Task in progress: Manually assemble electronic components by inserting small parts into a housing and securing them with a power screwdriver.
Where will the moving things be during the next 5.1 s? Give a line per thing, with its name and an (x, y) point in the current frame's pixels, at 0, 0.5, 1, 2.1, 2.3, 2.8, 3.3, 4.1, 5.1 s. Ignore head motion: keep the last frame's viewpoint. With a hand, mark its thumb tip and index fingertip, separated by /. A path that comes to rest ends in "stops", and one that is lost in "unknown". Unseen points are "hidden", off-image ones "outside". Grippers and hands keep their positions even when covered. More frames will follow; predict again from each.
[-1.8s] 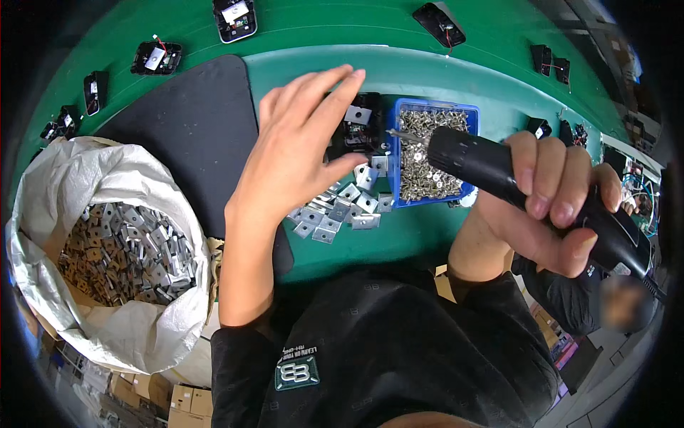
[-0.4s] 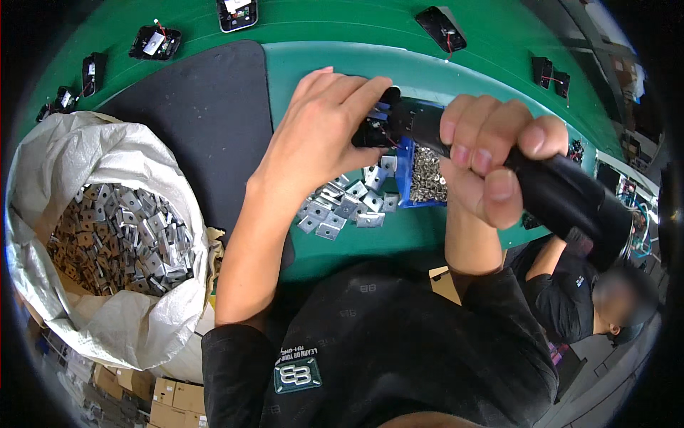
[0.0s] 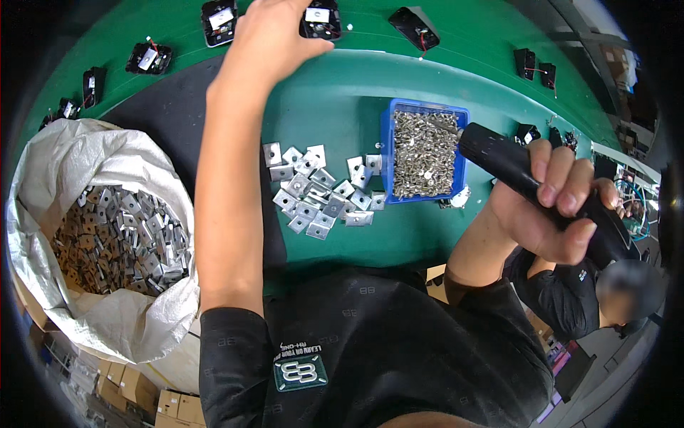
black electric screwdriver: (545, 187) (536, 171) (538, 173) (548, 183) (547, 186) (549, 190) (550, 191) (552, 191) (556, 211)
black plastic housing: (320, 19) (205, 31) stops
black plastic housing with red wire: (414, 29) (414, 29) (414, 29) (370, 86) (371, 102) (366, 90) (356, 92) (346, 96) (352, 87)
square metal plate: (317, 15) (211, 26) stops
square metal plate: hidden hidden (312, 171) (350, 88) (352, 86) (357, 79) (354, 91) (347, 90) hidden
left hand: (324, 39)/outside (304, 166)/(281, 147) (315, 175)/(304, 162) (340, 80)/(339, 68) (342, 94)/(344, 82) (349, 89)/(343, 73) (341, 95)/(338, 85) (341, 94)/(345, 69) (415, 157)/(420, 126)
right hand: (582, 244)/(617, 200) (552, 180)/(576, 142) (562, 198)/(589, 151) (554, 212)/(578, 156) (551, 216)/(576, 159) (559, 233)/(591, 175) (557, 238)/(587, 177) (560, 241)/(597, 186) (577, 277)/(606, 234)

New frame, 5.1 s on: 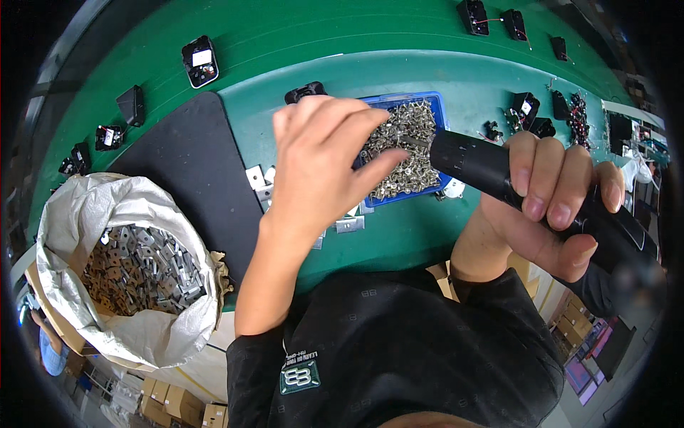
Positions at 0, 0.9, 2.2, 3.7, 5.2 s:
black electric screwdriver: (542, 189) (542, 196) (509, 187) (411, 97) (516, 151)
black plastic housing with red wire: (306, 95) (306, 95) (306, 95) (305, 111) (273, 43)
square metal plate: hidden (308, 106) (308, 106) (308, 105) (268, 40)
left hand: (388, 155)/(382, 123) (394, 154)/(388, 140) (372, 167)/(354, 159) (321, 145)/(314, 80) (279, 66)/(267, 14)
right hand: (578, 272)/(613, 212) (579, 291)/(619, 234) (569, 293)/(611, 212) (427, 104)/(462, 27) (527, 158)/(556, 106)

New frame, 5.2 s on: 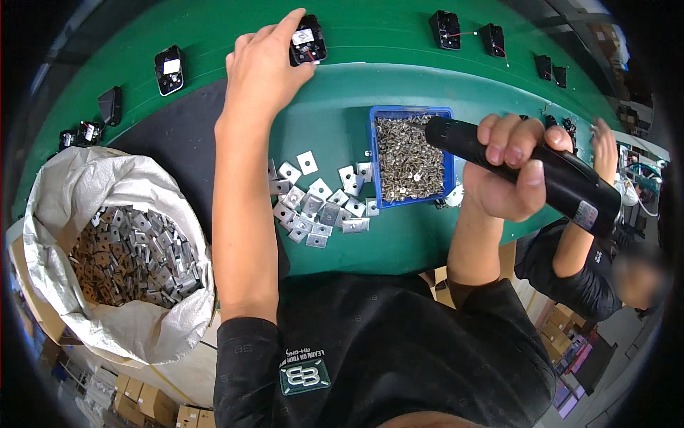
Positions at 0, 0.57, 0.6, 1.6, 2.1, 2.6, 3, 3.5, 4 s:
black electric screwdriver: (524, 164) (535, 170) (537, 173) (552, 175) (546, 174) (540, 185) (531, 203) (524, 203) (514, 200)
black plastic housing with red wire: (307, 41) (289, 39) stops
black plastic housing with red wire: (446, 30) (446, 30) (446, 30) (436, 28) (400, 43) (320, 136) (315, 124) stops
square metal plate: (303, 36) (288, 35) stops
square metal plate: hidden hidden hidden hidden (398, 37) (317, 131) stops
left hand: (303, 64)/(302, 11) (307, 179)/(312, 151) (307, 177)/(308, 152) (435, 20)/(426, 14) (395, 32)/(392, 17) (312, 132)/(319, 99) (381, 180)/(389, 154) (378, 182)/(384, 158) (370, 191)/(376, 159)
right hand: (533, 170)/(558, 130) (552, 189)/(575, 139) (556, 196)/(580, 145) (556, 208)/(566, 158) (556, 202)/(572, 150) (577, 226)/(595, 170) (580, 259)/(606, 204) (573, 274)/(604, 213) (545, 301)/(590, 247)

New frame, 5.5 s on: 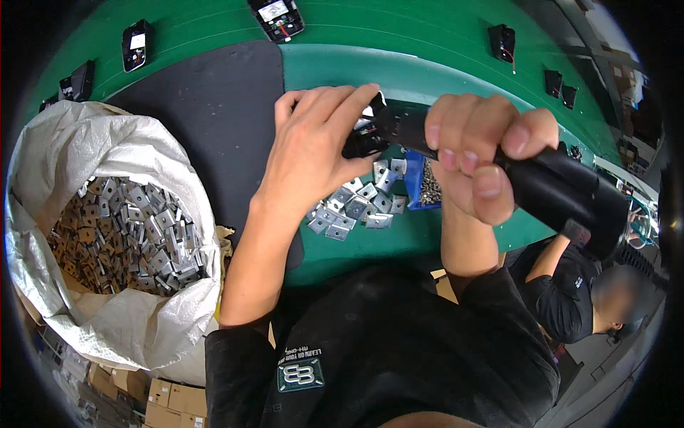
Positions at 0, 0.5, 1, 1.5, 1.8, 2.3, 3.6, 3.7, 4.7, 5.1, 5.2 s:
black electric screwdriver: (508, 163) (560, 194) (553, 184) (570, 210) (579, 225) (586, 223) (576, 211) (576, 214) (565, 238) (550, 224) (539, 210)
black plastic housing with red wire: (366, 125) (390, 40) (362, 20) stops
black plastic housing with red wire: (502, 43) (502, 43) (502, 43) (502, 43) (502, 43) (486, 36) (359, 113) (355, 137) (366, 140) stops
square metal plate: (364, 116) (387, 35) (382, 20) stops
square metal plate: hidden hidden hidden (324, 147) (449, 75) hidden (359, 99) (357, 128) (363, 129) stops
left hand: (366, 153)/(374, 90) (380, 65)/(400, 9) (338, 152)/(340, 103) (317, 153)/(313, 142) (443, 72)/(433, 62) (486, 29)/(476, 21) (357, 99)/(357, 72) (348, 130)/(354, 103) (427, 200)/(421, 186) (378, 202)/(382, 130) (360, 189)/(364, 105)
right hand: (482, 179)/(523, 138) (571, 203)/(596, 170) (560, 190)/(584, 157) (578, 242)/(606, 207) (583, 264)/(605, 220) (585, 258)/(603, 219) (598, 254)/(620, 214) (601, 254)/(623, 215) (598, 298)/(626, 256) (581, 278)/(614, 231) (567, 259)/(606, 208)

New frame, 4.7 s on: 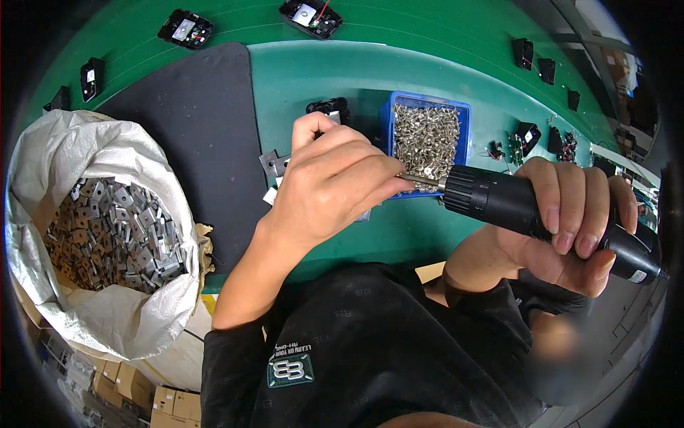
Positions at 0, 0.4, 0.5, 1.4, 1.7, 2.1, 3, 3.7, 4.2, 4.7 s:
black electric screwdriver: (553, 214) (530, 196) (514, 179) (448, 136) (442, 153) (559, 188) (537, 157) (559, 203) (564, 206) (564, 210)
black plastic housing with red wire: (329, 113) (329, 113) (329, 113) (329, 128) (329, 127) (370, 47) (339, 9) stops
square metal plate: (332, 118) (332, 118) (332, 118) (332, 117) (333, 114) (369, 41) (337, 5) stops
left hand: (400, 186)/(391, 171) (350, 192)/(344, 117) (334, 182)/(327, 95) (338, 163)/(335, 94) (340, 158)/(337, 92) (370, 74)/(374, 15) (371, 95)/(375, 57) (410, 142)/(420, 114) (418, 142)/(428, 130) (424, 151)/(433, 136)
right hand: (599, 282)/(628, 228) (575, 258)/(610, 196) (555, 235)/(595, 168) (448, 154)/(488, 112) (412, 173)/(468, 129) (589, 221)/(618, 175) (540, 156)/(564, 115) (586, 261)/(623, 214) (592, 269)/(622, 226) (587, 275)/(620, 230)

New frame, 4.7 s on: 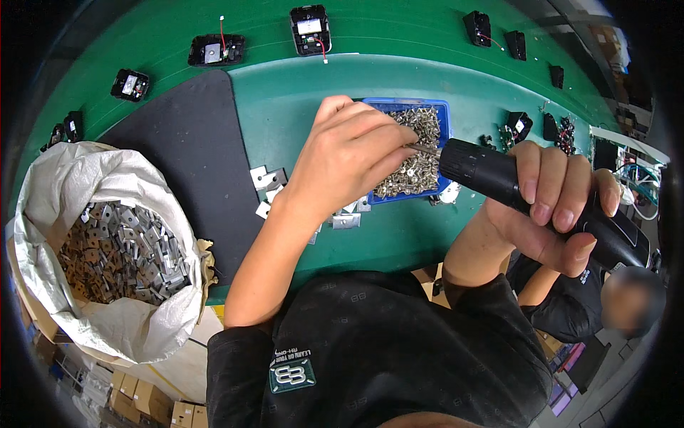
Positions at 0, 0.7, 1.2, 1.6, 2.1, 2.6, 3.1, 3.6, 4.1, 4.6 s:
black electric screwdriver: (545, 197) (539, 193) (545, 202) (558, 230) (570, 243) (570, 235) (559, 231) (514, 201) (413, 133) (396, 125)
black plastic housing with red wire: (478, 28) (478, 28) (478, 28) (478, 28) (472, 30) (461, 24) (403, 14) (279, 144) (285, 136) (290, 134)
square metal plate: hidden hidden (280, 175) (378, 74) (432, 35) (461, 18) (400, 5) (288, 134) (302, 128) (307, 126)
left hand: (404, 153)/(409, 138) (293, 188)/(296, 156) (272, 180)/(269, 171) (383, 81)/(376, 69) (471, 19)/(465, 16) (451, 16)/(454, 9) (394, 5)/outside (294, 142)/(286, 98) (313, 161)/(303, 97) (316, 159)/(311, 96)
right hand: (579, 265)/(611, 212) (576, 253)/(603, 199) (572, 264)/(612, 209) (568, 278)/(594, 230) (559, 294)/(582, 248) (556, 286)/(578, 241) (565, 275)/(589, 222) (567, 264)/(597, 195) (442, 164)/(480, 69) (406, 142)/(447, 76)

